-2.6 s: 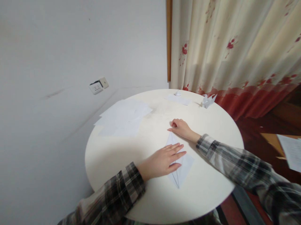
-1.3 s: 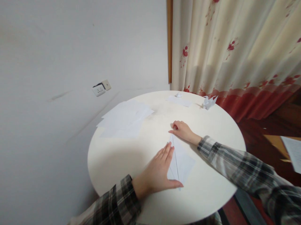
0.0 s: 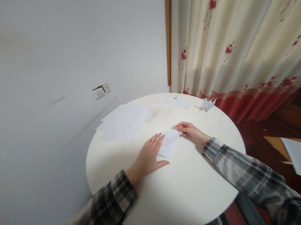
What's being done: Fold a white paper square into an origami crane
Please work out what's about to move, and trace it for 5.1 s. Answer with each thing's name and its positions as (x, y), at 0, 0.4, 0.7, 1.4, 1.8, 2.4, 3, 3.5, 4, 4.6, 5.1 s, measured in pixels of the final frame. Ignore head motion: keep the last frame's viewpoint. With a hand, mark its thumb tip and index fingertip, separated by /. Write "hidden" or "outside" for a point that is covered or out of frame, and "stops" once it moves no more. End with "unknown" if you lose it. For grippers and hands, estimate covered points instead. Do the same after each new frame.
partly folded white origami paper: (168, 142) (158, 132) (164, 131) (174, 144) (178, 146) (179, 151) (179, 152) (171, 147) stops
left hand: (167, 162)/(165, 137) (151, 140)/(154, 134) (163, 138)/(163, 136) (172, 154)/(174, 139) (176, 153)/(177, 142) (179, 156)/(178, 141) (178, 158)/(177, 142) (167, 167)/(168, 138) (168, 160)/(170, 142) (169, 166)/(170, 138) (165, 154)/(171, 141)
right hand: (177, 129)/(176, 127) (184, 116)/(176, 120) (172, 132)/(167, 129) (172, 137)/(172, 131) (170, 134)/(174, 121) (172, 127)/(177, 117) (175, 122)/(177, 115) (171, 138)/(165, 134) stops

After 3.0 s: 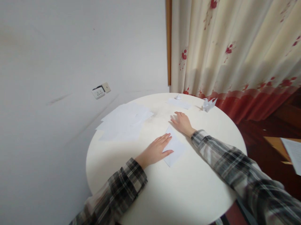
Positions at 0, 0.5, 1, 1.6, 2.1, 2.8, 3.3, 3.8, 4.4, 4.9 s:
partly folded white origami paper: (174, 146) (167, 142) (166, 141) (166, 141) (166, 141) (164, 140) (162, 137) (160, 132) stops
left hand: (173, 152)/(173, 138) (163, 160)/(164, 134) (163, 153)/(166, 138) (164, 158)/(166, 134) (161, 148)/(167, 137) (157, 137)/(162, 132) (152, 134)/(156, 128) (163, 140)/(165, 137) (165, 139)/(166, 135) (161, 136)/(164, 132)
right hand: (172, 120)/(174, 113) (167, 134)/(162, 130) (167, 133)/(162, 130) (167, 133)/(162, 130) (166, 132)/(162, 130) (166, 132)/(160, 130) (168, 132)/(160, 130) (168, 134)/(162, 128) (168, 132)/(167, 131) (167, 129)/(172, 126)

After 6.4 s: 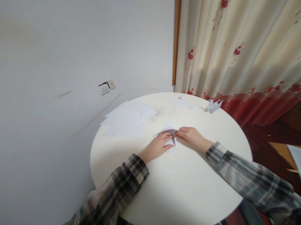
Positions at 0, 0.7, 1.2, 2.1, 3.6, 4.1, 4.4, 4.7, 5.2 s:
left hand: (172, 146)/(174, 138) (173, 149)/(178, 140) (174, 151)/(178, 144) (173, 150)/(177, 143) (172, 153)/(178, 147) (172, 153)/(179, 147) (172, 153)/(179, 147) (172, 152)/(177, 144) (173, 154)/(177, 145)

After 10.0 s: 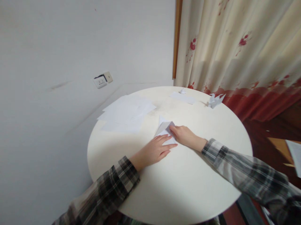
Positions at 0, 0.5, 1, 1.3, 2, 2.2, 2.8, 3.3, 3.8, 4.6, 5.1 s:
left hand: (170, 151)/(177, 146) (170, 151)/(177, 146) (170, 151)/(177, 146) (170, 151)/(177, 146) (170, 151)/(177, 146) (170, 151)/(177, 144) (171, 152)/(176, 143) (173, 152)/(178, 143) (174, 154)/(180, 146) stops

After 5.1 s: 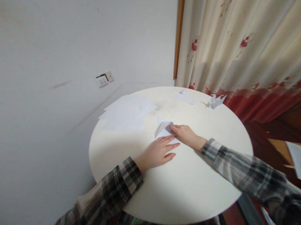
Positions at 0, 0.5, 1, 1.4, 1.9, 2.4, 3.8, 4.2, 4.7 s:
left hand: (175, 155)/(180, 145) (176, 155)/(178, 140) (173, 151)/(177, 142) (173, 153)/(178, 146) (172, 148)/(177, 143) (174, 149)/(177, 140) (173, 148)/(175, 136) stops
right hand: (173, 133)/(172, 132) (173, 134)/(171, 132) (174, 134)/(173, 132) (174, 134)/(173, 132) (175, 133)/(172, 131) (174, 134)/(173, 133) (177, 127)/(175, 121) (172, 129)/(173, 123) (174, 129)/(173, 123)

